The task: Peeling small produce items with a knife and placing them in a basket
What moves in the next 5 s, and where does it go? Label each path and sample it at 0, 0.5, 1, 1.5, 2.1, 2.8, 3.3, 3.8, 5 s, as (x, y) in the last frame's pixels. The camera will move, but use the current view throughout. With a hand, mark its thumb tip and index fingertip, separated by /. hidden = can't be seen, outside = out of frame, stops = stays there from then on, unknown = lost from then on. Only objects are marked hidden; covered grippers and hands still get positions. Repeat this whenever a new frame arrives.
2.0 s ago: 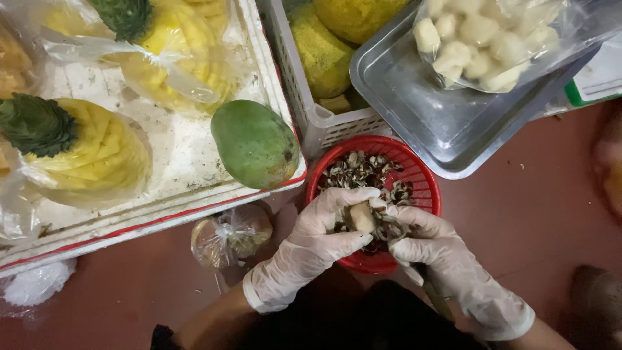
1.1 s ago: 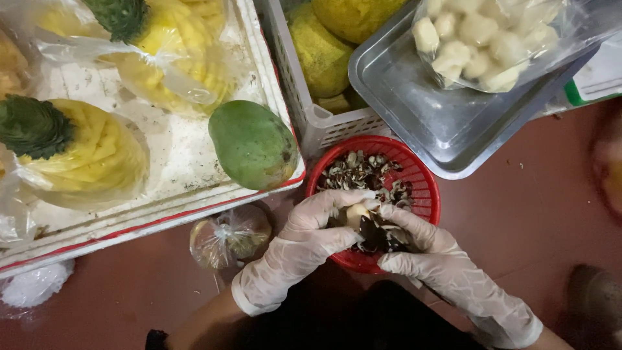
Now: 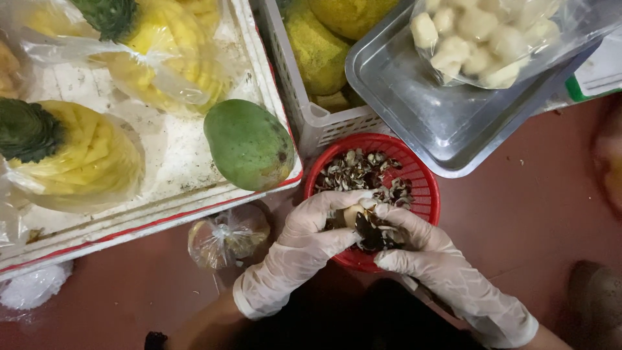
dark-bladed paring knife: (397, 256) (416, 266) (398, 256) (400, 260) (424, 277) (425, 263) (398, 254) (405, 263) (396, 254)
left hand: (360, 232)/(365, 194) (362, 233)/(368, 195) (361, 231)/(369, 195) (362, 234)/(369, 193) (360, 225)/(363, 188) (357, 225)/(360, 181) (360, 231)/(365, 181) (368, 231)/(369, 181) (360, 233)/(361, 201)
right hand: (378, 264)/(371, 211) (402, 245)/(384, 214) (381, 266)/(374, 211) (382, 259)/(372, 212) (394, 260)/(379, 193) (405, 234)/(393, 197) (380, 266)/(373, 207) (385, 255)/(378, 210) (378, 259)/(374, 209)

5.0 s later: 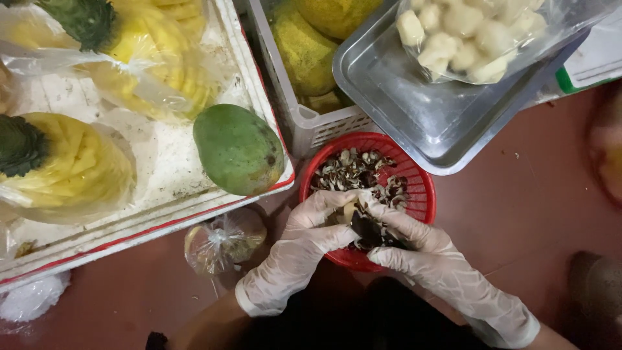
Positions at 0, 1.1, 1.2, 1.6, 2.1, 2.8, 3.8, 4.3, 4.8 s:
dark-bladed paring knife: (391, 253) (393, 259) (397, 263) (420, 253) (398, 254) (395, 256) (396, 259) (408, 265) (402, 261)
left hand: (353, 233)/(353, 201) (352, 226)/(337, 165) (353, 223)/(335, 163) (354, 224)/(333, 158) (346, 222)/(333, 159) (349, 220)/(332, 157) (352, 229)/(340, 165) (358, 219)/(334, 155) (353, 219)/(332, 153)
right hand: (373, 258)/(368, 209) (371, 255)/(369, 208) (374, 251)/(368, 208) (399, 228)/(375, 191) (381, 264)/(375, 205) (377, 254)/(370, 209) (379, 255)/(373, 207) (393, 244)/(380, 208) (385, 258)/(373, 206)

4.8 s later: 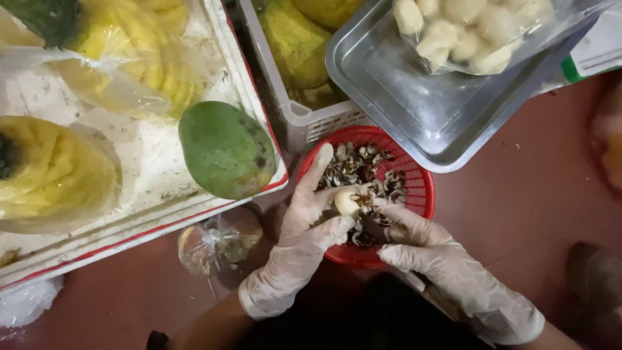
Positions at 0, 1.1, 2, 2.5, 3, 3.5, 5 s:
dark-bladed paring knife: (400, 261) (400, 257) (425, 261) (399, 269) (394, 266) stops
water chestnut: (348, 202) (349, 207) (355, 212) (348, 219) stops
left hand: (348, 221)/(326, 150) (349, 223)/(336, 158) (352, 219)/(337, 156) (336, 224)/(342, 173) (347, 220)/(361, 199) (345, 228)/(360, 198) (347, 220)/(362, 197)
right hand: (383, 259)/(369, 204) (383, 248)/(370, 207) (414, 237)/(379, 213) (384, 278)/(373, 214) (382, 274)/(370, 224) (378, 266)/(367, 223) (382, 268)/(371, 221)

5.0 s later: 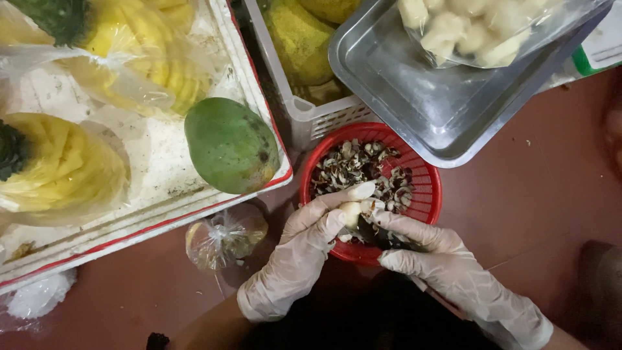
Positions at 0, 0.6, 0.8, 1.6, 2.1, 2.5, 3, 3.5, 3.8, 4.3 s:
dark-bladed paring knife: (400, 258) (416, 267) (448, 268) (434, 262) (413, 269) (411, 272) (418, 262) (431, 260) (443, 262) (449, 268)
water chestnut: (351, 213) (353, 215) (348, 212) (349, 212) (363, 204) outside hidden hidden hidden hidden
left hand: (348, 213)/(364, 190) (337, 214)/(364, 187) (333, 214)/(354, 173) (325, 216)/(334, 153) (364, 222)/(359, 152) (562, 4)/outside outside (389, 223)/(366, 232) (357, 192)/(366, 183) (385, 181)/(376, 171)
right hand: (385, 262)/(374, 216) (401, 265)/(379, 207) (418, 245)/(403, 204) (415, 240)/(397, 207) (383, 254)/(382, 216) (389, 253)/(384, 222) (393, 248)/(389, 218) (407, 237)/(399, 223) (422, 237)/(410, 221) (434, 248)/(424, 229)

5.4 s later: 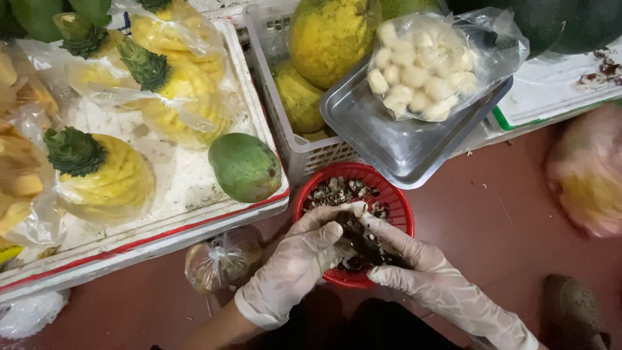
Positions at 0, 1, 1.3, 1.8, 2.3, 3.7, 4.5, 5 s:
dark-bladed paring knife: (391, 261) (402, 280) (408, 267) (388, 268) (387, 258) (413, 263) (388, 262) (401, 266)
left hand: (337, 229)/(353, 206) (347, 234)/(352, 204) (329, 223)/(343, 195) (337, 224)/(341, 200) (340, 231)/(338, 210) (340, 232)/(346, 202) (342, 237)/(348, 211) (342, 236)/(351, 202)
right hand: (373, 278)/(363, 218) (377, 261)/(367, 230) (395, 251)/(378, 220) (367, 268)/(358, 213) (368, 265)/(359, 228) (398, 239)/(380, 220) (374, 270)/(367, 227) (388, 250)/(373, 227)

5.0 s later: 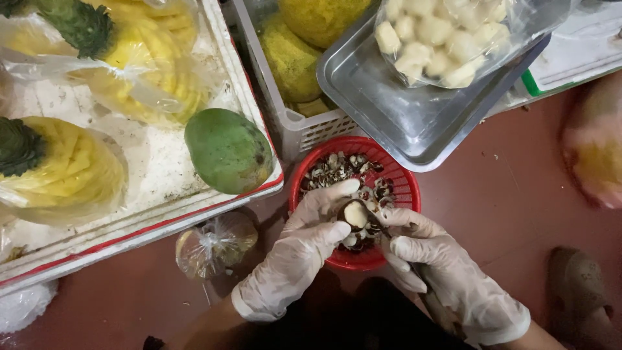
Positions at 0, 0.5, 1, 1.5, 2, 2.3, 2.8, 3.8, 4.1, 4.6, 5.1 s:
dark-bladed paring knife: (412, 264) (399, 266) (402, 266) (413, 269) (412, 266) (392, 256) (395, 259) (395, 252) (398, 254) (402, 263) (401, 264)
water chestnut: (354, 214) (350, 212) (350, 216) (352, 216) (344, 208) (346, 211) (348, 224) (342, 222) (342, 229) (339, 230) (339, 223)
left hand: (344, 232)/(355, 190) (340, 222)/(355, 192) (338, 224)/(355, 198) (338, 220)/(355, 193) (336, 215)/(348, 186) (338, 219)/(348, 193) (338, 228)/(354, 202) (345, 234)/(351, 205) (346, 234)/(355, 215) (338, 240)/(357, 205) (344, 235)/(355, 207)
right hand: (397, 247)/(380, 218) (374, 263)/(370, 195) (380, 267)/(370, 209) (385, 252)/(375, 220) (389, 256)/(382, 208) (377, 268)/(372, 211) (378, 262)/(369, 211) (378, 264)/(373, 213) (381, 266)/(372, 228) (380, 266)/(372, 228) (379, 260)/(372, 229)

